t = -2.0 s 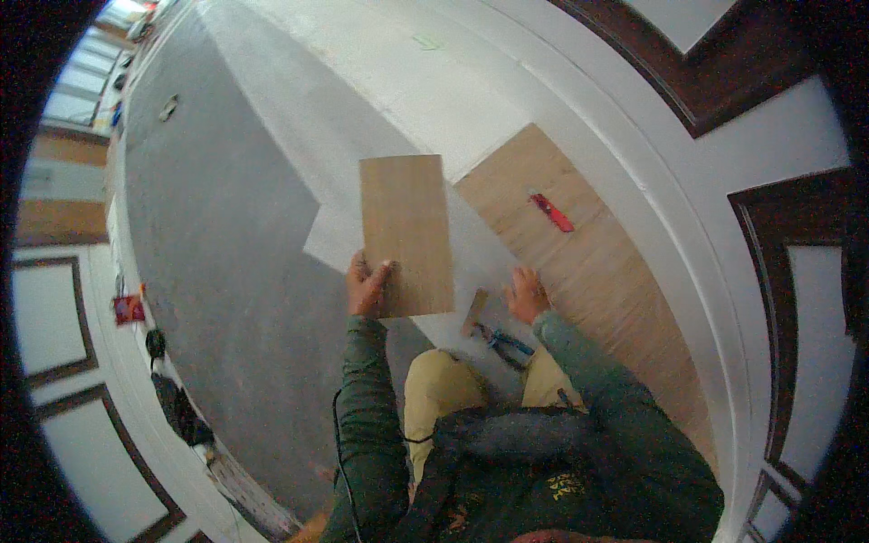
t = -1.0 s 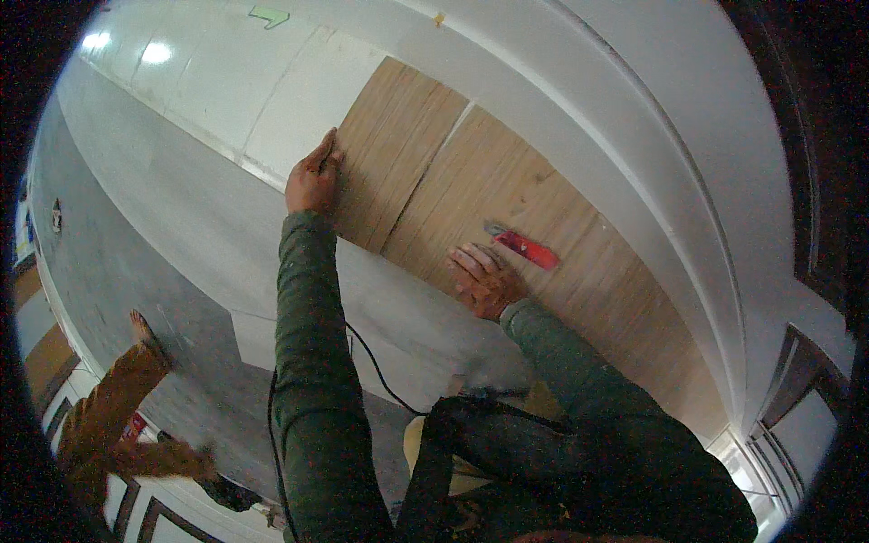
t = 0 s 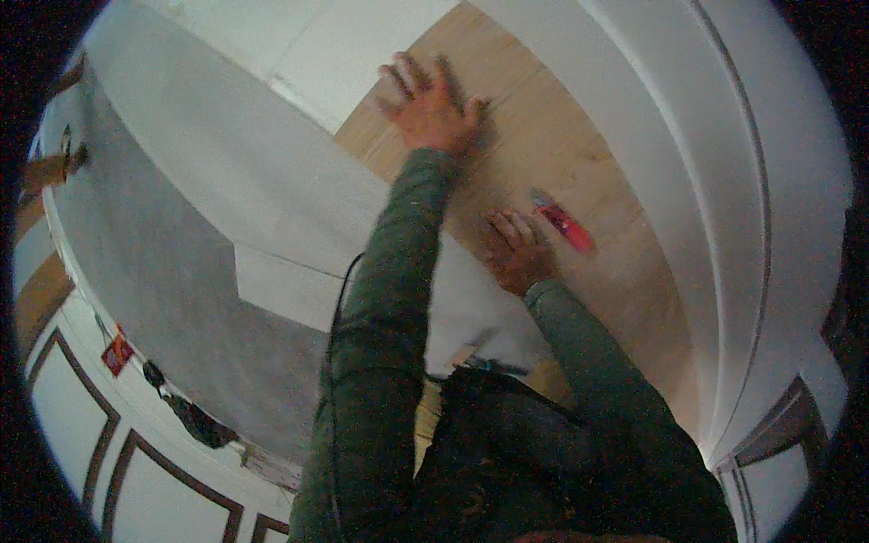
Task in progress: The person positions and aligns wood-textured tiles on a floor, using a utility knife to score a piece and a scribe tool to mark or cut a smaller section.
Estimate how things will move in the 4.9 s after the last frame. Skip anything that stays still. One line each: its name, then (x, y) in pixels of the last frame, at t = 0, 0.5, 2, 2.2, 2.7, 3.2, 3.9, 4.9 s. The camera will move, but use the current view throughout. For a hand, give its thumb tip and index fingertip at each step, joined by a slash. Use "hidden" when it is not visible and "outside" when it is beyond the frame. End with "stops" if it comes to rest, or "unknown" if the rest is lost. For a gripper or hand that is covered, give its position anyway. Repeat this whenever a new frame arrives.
short wood-textured tile: (424, 88) (428, 109) (437, 110) (435, 107) (431, 112) (431, 112) (442, 128) (451, 130)
left hand: (476, 97)/(435, 53) (495, 92)/(450, 45) (474, 172)/(439, 143) (478, 168)/(441, 137) (396, 173)/(346, 120) (390, 190)/(336, 134) (405, 193)/(358, 137) (360, 162)/(321, 135)
right hand: (490, 254)/(485, 228) (499, 252)/(497, 226) (503, 262)/(501, 235) (505, 258)/(502, 231) (503, 259)/(498, 227) (492, 269)/(491, 242) (423, 119)/(419, 73) (407, 111)/(392, 81)

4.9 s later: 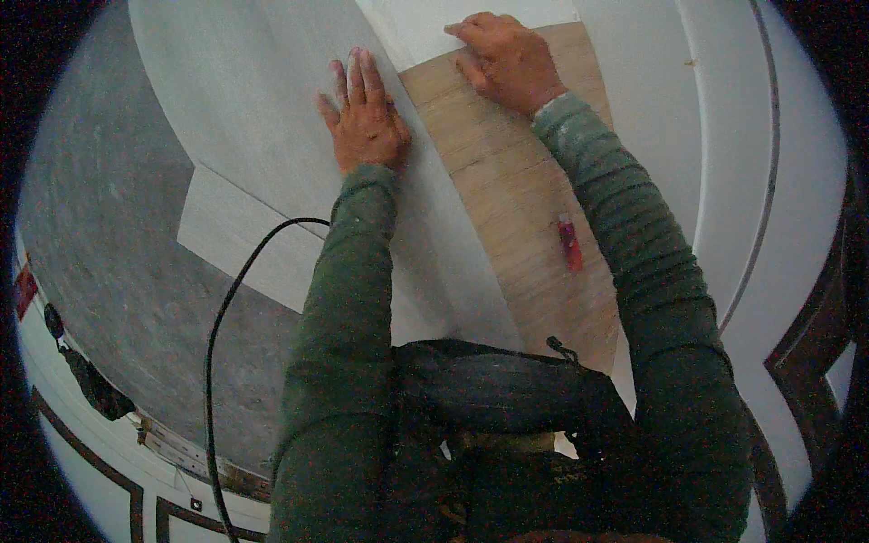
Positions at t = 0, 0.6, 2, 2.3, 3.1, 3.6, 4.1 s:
left hand: (389, 97)/(366, 51) (383, 117)/(365, 76) (400, 118)/(379, 84) (416, 116)/(392, 80) (429, 122)/(407, 81) (416, 120)/(394, 79) (408, 122)/(381, 78)
right hand: (464, 66)/(462, 33) (457, 84)/(461, 58) (552, 107)/(565, 122) (479, 64)/(490, 33) (495, 76)/(504, 53) (528, 191)/(550, 161) (509, 196)/(534, 168)

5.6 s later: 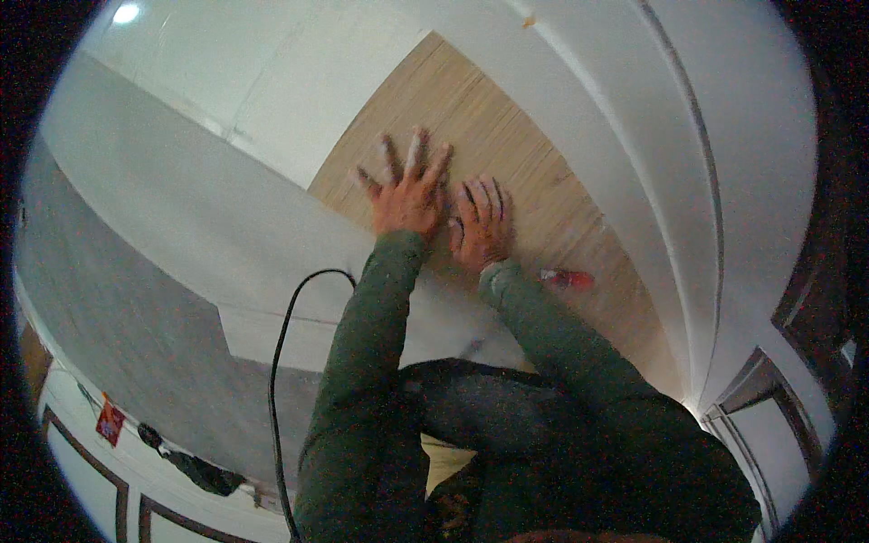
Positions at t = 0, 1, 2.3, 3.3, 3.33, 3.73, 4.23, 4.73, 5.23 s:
long wood-textured plank: hidden hidden (461, 488) (467, 474) (466, 476) (458, 498) (361, 504) outside outside
left hand: (440, 182)/(440, 148) (404, 348)/(381, 328) (371, 456)/(374, 451) (447, 440)/(447, 432) (442, 439)/(443, 431) (406, 440)/(407, 431) (372, 478)/(370, 469) (351, 519)/(355, 511) (352, 464)/(356, 444)
right hand: (451, 223)/(459, 190) (457, 212)/(463, 183) (555, 302)/(557, 285) (555, 310)/(557, 289) (556, 311)/(557, 290) (545, 327)/(543, 310) (529, 336)/(525, 317) outside outside/(343, 526)

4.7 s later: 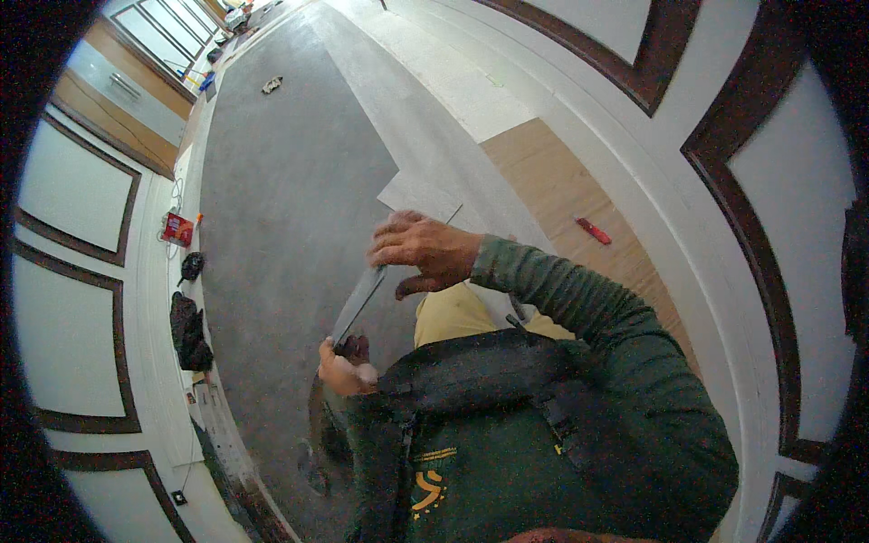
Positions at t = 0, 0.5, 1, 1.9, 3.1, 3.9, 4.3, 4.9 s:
long wood-textured plank: (360, 301) (316, 277) (395, 285) (387, 283) (413, 139) (449, 123) (456, 122) (447, 141)
blue-handled pliers: (516, 290) (516, 290) (516, 290) (511, 308) (548, 238) hidden hidden hidden
left hand: (320, 343)/(331, 344) (354, 355)/(376, 342) (354, 346)/(359, 342) (343, 349)/(335, 345) (380, 184)/(377, 185) (414, 161)/(415, 163) (419, 164)/(420, 167) (400, 182)/(403, 189)
right hand: (397, 283)/(373, 253) (387, 190)/(399, 192) (513, 233)/(517, 238) (507, 314)/(494, 310) (550, 248)/(555, 229) (522, 181)/(531, 167) stops

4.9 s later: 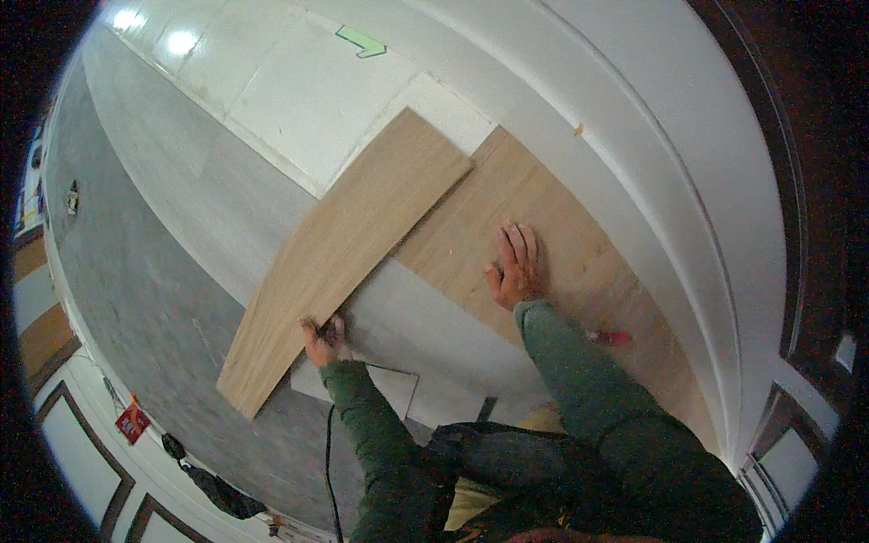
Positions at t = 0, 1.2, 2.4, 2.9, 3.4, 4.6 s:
long wood-textured plank: (337, 255) (326, 273) stops
small narrow tile offcut strip: (486, 409) (486, 409) (486, 409) (486, 409) (486, 409) (475, 386)
left hand: (301, 321)/(309, 314) (432, 81)/(427, 82) (427, 96)/(422, 73) (343, 152)/(321, 138) (315, 412)/(291, 415) (325, 395)/(307, 387)
right hand: (490, 266)/(502, 231) (490, 272)/(500, 238) (491, 268)/(501, 236) (485, 269)/(497, 235) (482, 244)/(502, 208) (481, 386)/(488, 380)

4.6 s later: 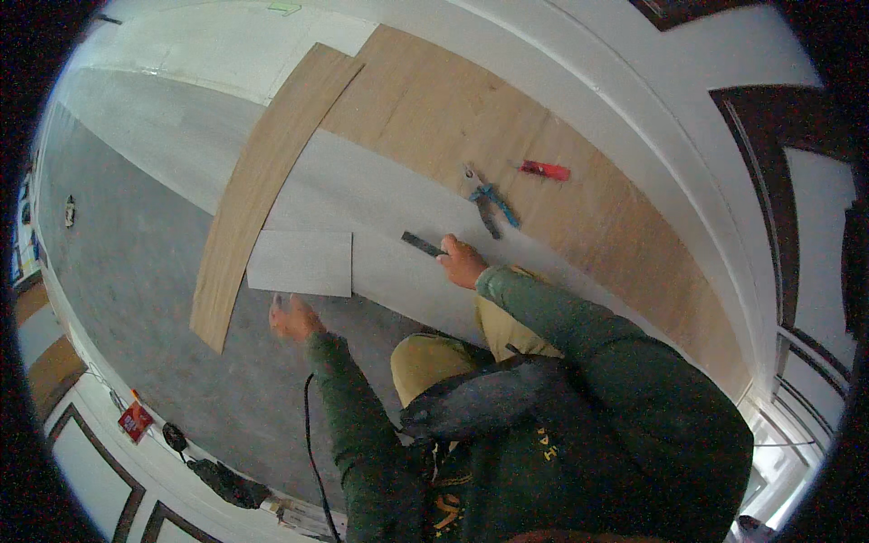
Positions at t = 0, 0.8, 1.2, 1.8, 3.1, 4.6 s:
red utility knife: (543, 170) (545, 174) (540, 176) (351, 35) (346, 28) (396, 64)
small narrow tile offcut strip: (425, 246) (454, 238) stops
left hand: (290, 300)/(275, 298) (283, 189)/(261, 192) (284, 193)/(262, 198) (297, 200)/(274, 204) unknown
right hand: (439, 258)/(445, 251) (553, 189)/(556, 169) (538, 187)/(547, 177) (352, 45)/(363, 34) (350, 35)/(359, 26) (400, 77)/(410, 62)

